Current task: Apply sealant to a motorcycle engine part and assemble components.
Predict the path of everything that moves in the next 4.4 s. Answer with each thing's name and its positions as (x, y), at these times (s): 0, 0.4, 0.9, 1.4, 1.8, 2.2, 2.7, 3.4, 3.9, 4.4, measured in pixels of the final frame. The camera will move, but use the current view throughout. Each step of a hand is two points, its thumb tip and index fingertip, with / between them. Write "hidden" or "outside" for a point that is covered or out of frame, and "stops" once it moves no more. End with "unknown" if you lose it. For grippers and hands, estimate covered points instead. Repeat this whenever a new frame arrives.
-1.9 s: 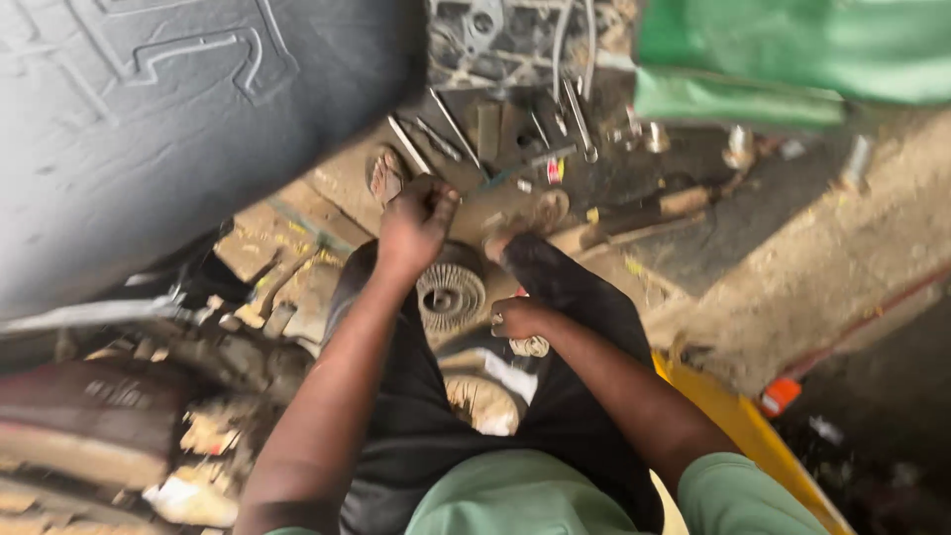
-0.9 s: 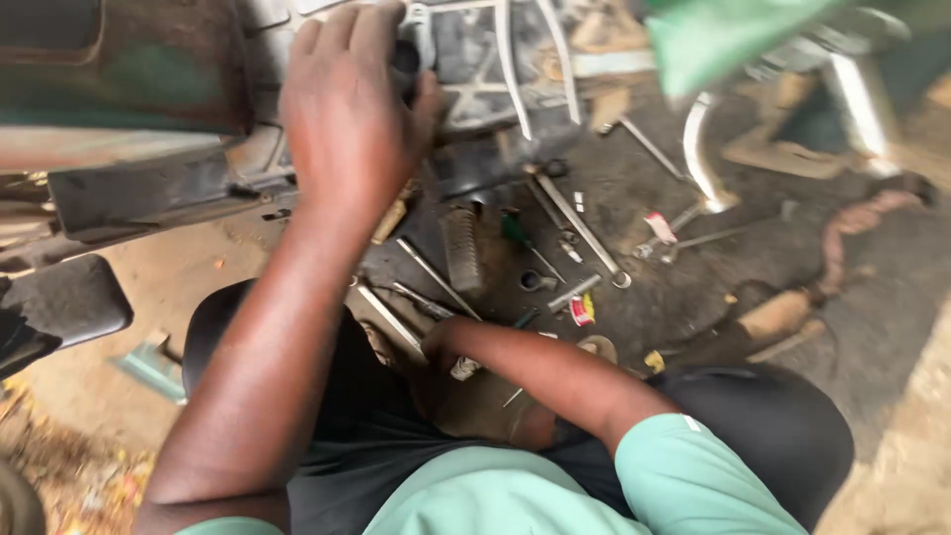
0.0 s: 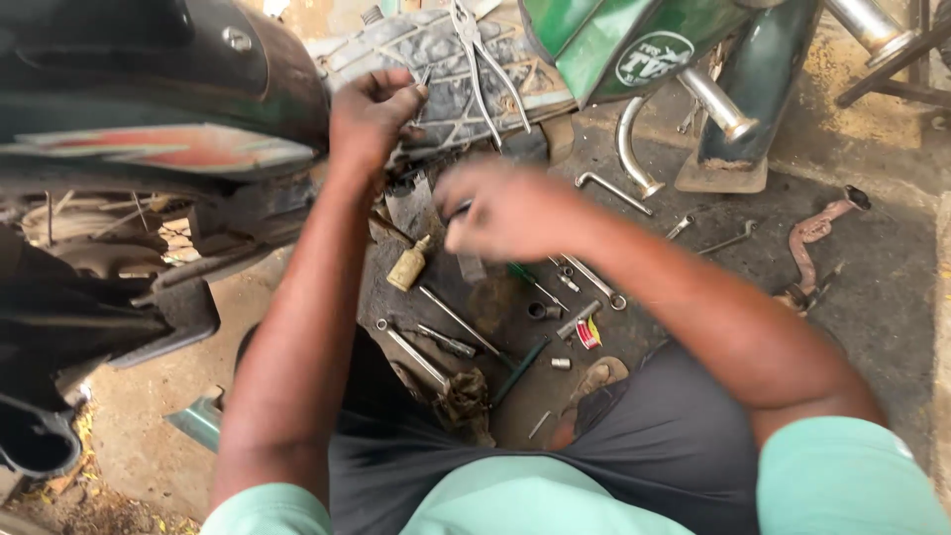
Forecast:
grey oval gasket: (421, 83) (508, 70) (508, 76) (528, 103) (527, 114) (527, 121) (524, 120) (530, 117) stops
grey oval gasket: hidden (510, 97) (510, 111) (512, 131) (507, 135) (512, 138) (508, 136) (516, 131) (517, 134) (525, 130)
left hand: (423, 95)/(405, 79) (491, 94)/(504, 76) (486, 106)/(506, 94) (497, 117)/(513, 108) (497, 126)/(510, 107) (496, 126)/(507, 108) (495, 120)/(504, 104) (504, 129)/(511, 97) (501, 140)/(516, 114) (503, 138)/(518, 114)
right hand: (449, 244)/(441, 201) (487, 141)/(531, 31) (493, 144)/(520, 36) (508, 169)/(518, 59) (505, 183)/(511, 61) (504, 181)/(515, 74) (510, 181)/(514, 73) (510, 191)/(516, 70) (513, 190)/(523, 77) (517, 176)/(526, 77)

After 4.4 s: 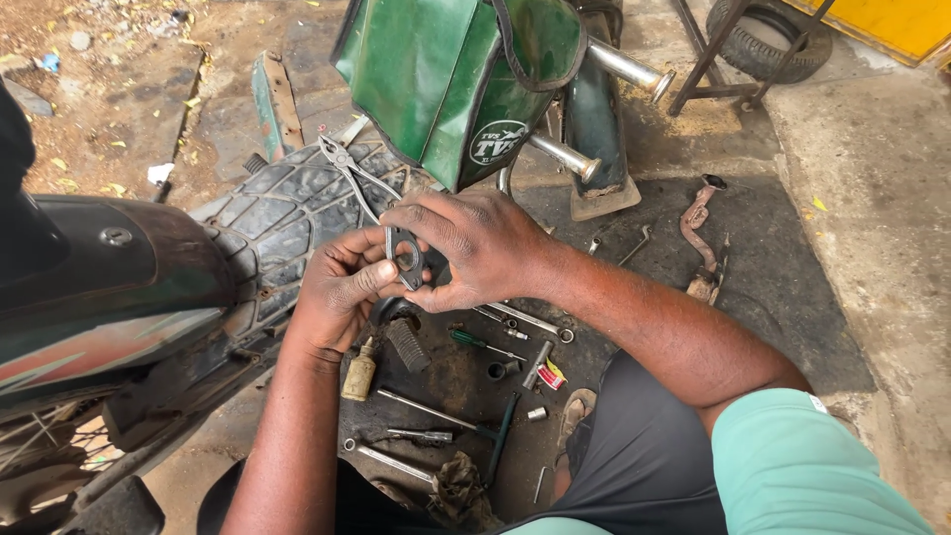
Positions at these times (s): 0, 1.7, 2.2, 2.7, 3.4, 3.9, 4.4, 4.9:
red and white sealant tube: (550, 374) (550, 374) (550, 374) (515, 364) (432, 339) (354, 278) (353, 262) (363, 264)
grey oval gasket: (403, 257) hidden hidden (265, 267) stops
grey oval gasket: (406, 257) hidden hidden (285, 261) stops
right hand: (414, 298)/(387, 217) (455, 354)/(469, 338) (544, 380)/(544, 369) (546, 419)/(551, 405) (455, 343)/(449, 338) (394, 267)/(389, 256) (391, 258)/(391, 266) (392, 267)/(392, 280)

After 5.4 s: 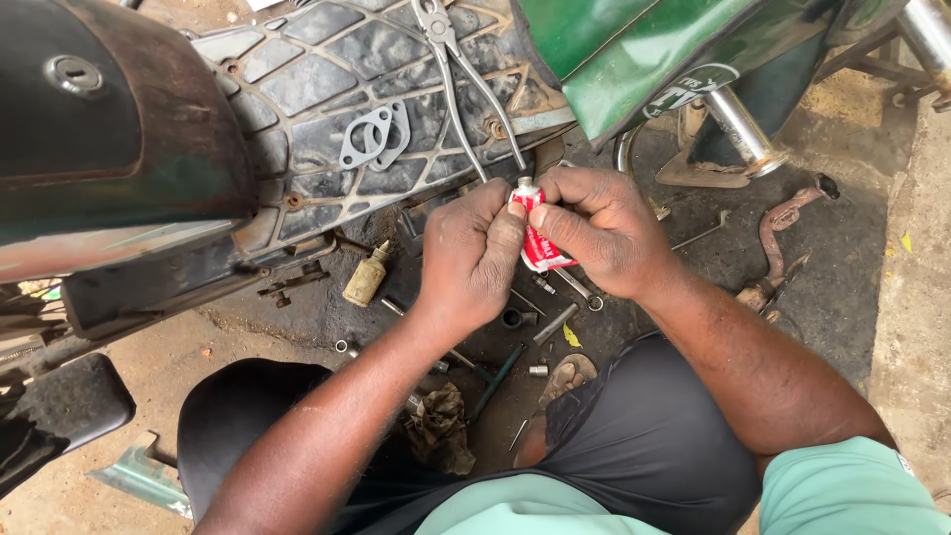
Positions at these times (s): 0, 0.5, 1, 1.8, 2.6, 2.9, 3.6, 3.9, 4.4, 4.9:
red and white sealant tube: (536, 227) (522, 238) (493, 294) (481, 256) (528, 230) (530, 236) (525, 223) (506, 240) (469, 270) (487, 204)
left hand: (520, 204)/(508, 228) (513, 203)/(502, 214) (507, 266)/(488, 259) (500, 205)/(479, 223) (521, 237)/(514, 219) (519, 239)/(514, 219) (508, 212)/(494, 196) (491, 222)/(477, 202) (474, 207)/(467, 202) (503, 207)/(500, 185)
right hand: (538, 216)/(545, 232) (542, 223)/(540, 237) (536, 256)/(524, 242) (523, 252)/(511, 237) (539, 215)/(532, 195) (533, 222)/(530, 205) (526, 197)/(531, 178) (535, 210)/(531, 181) (525, 250)/(511, 243) (525, 212)/(514, 213)

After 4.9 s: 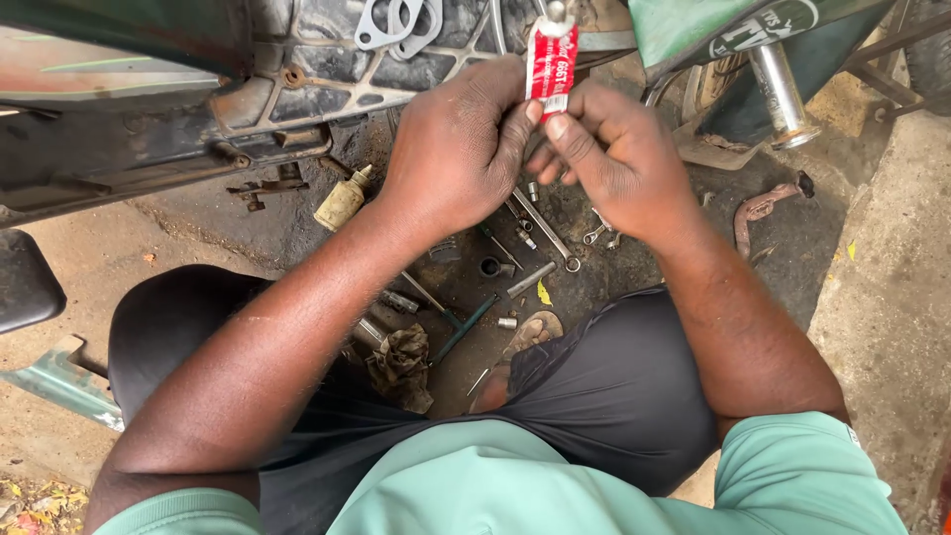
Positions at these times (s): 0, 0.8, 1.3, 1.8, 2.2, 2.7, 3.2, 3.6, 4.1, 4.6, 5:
red and white sealant tube: (551, 62) (562, 95) (566, 101) (569, 111) (553, 125) (553, 120) (562, 123) (563, 128) (549, 145) (566, 130) (548, 130)
left hand: (538, 104)/(538, 79) (551, 133)/(563, 141) (553, 129)/(575, 124) (546, 137)/(563, 129) (545, 134)/(561, 134) (541, 125)/(563, 121) (542, 122)/(567, 114) (551, 113)/(545, 123) (542, 112)/(537, 126) (544, 100)/(535, 87) (534, 93)/(530, 103)
right hand: (555, 121)/(539, 123) (566, 125)/(545, 139) (575, 128)/(551, 136) (576, 126)/(552, 140) (560, 132)/(548, 135) (560, 127)/(539, 130) (570, 114)/(547, 111) (572, 127)/(548, 128) (556, 141)/(535, 150) (582, 122)/(565, 121) (563, 121)/(561, 98)

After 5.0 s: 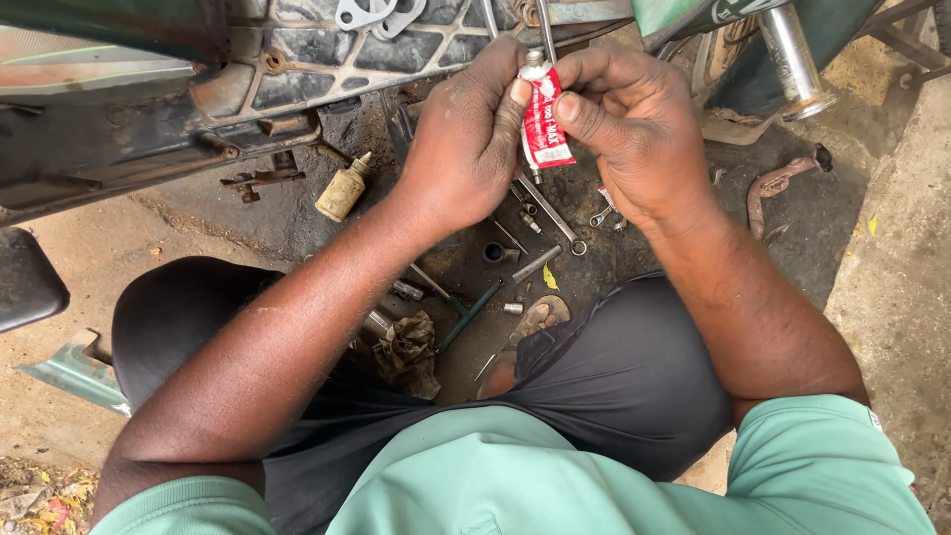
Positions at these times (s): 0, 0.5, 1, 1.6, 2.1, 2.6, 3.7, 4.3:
red and white sealant tube: (544, 114) (542, 119) (542, 99) (543, 36) (561, 18) (550, 1) hidden hidden
grey oval gasket: (366, 7) (366, 7) (366, 7) (366, 7) (366, 7) (366, 7) hidden outside
left hand: (527, 76)/(524, 87) (531, 82)/(537, 94) (526, 64)/(522, 89) (524, 42)/(524, 42) (529, 43)/(523, 43) (527, 48)/(503, 74) outside outside
right hand: (558, 104)/(556, 80) (551, 107)/(554, 90) (562, 90)/(562, 74) (540, 124)/(544, 37) (550, 137)/(555, 34) (540, 150)/(550, 38) (630, 105)/(623, 7) (618, 97)/(612, 6)

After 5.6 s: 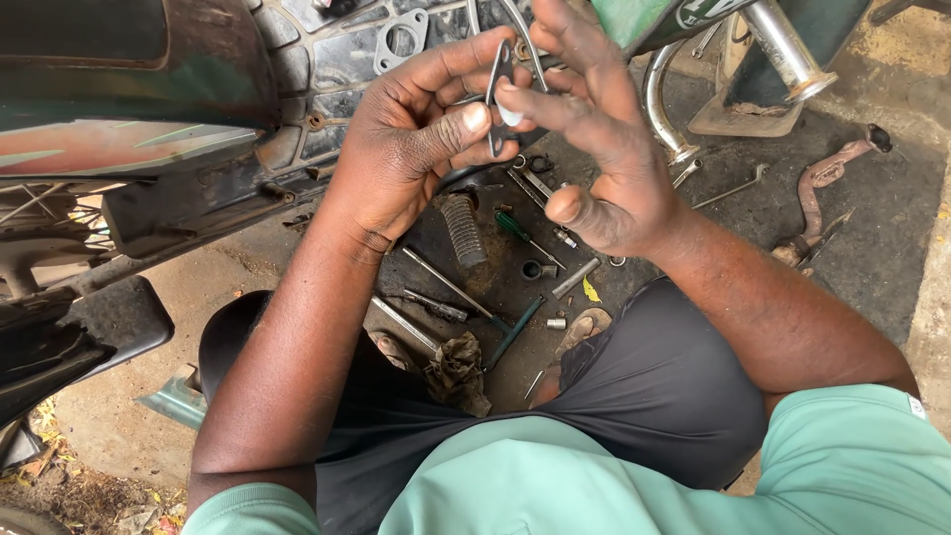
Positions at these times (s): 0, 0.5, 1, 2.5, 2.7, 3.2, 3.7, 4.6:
grey oval gasket: (495, 98) (496, 98) (478, 74) (464, 53) (469, 60) (474, 71) (485, 87) (506, 97)
left hand: (490, 119)/(502, 39) (486, 116)/(498, 41) (464, 94)/(469, 9) (442, 77)/(435, 2) (446, 83)/(440, 11) (455, 96)/(453, 22) (476, 113)/(474, 22) (492, 124)/(489, 40)
right hand: (562, 211)/(514, 98) (545, 234)/(496, 115) (536, 242)/(490, 134) (554, 235)/(498, 114) (544, 228)/(504, 107) (557, 225)/(505, 113) (545, 221)/(514, 103) (559, 224)/(517, 78)

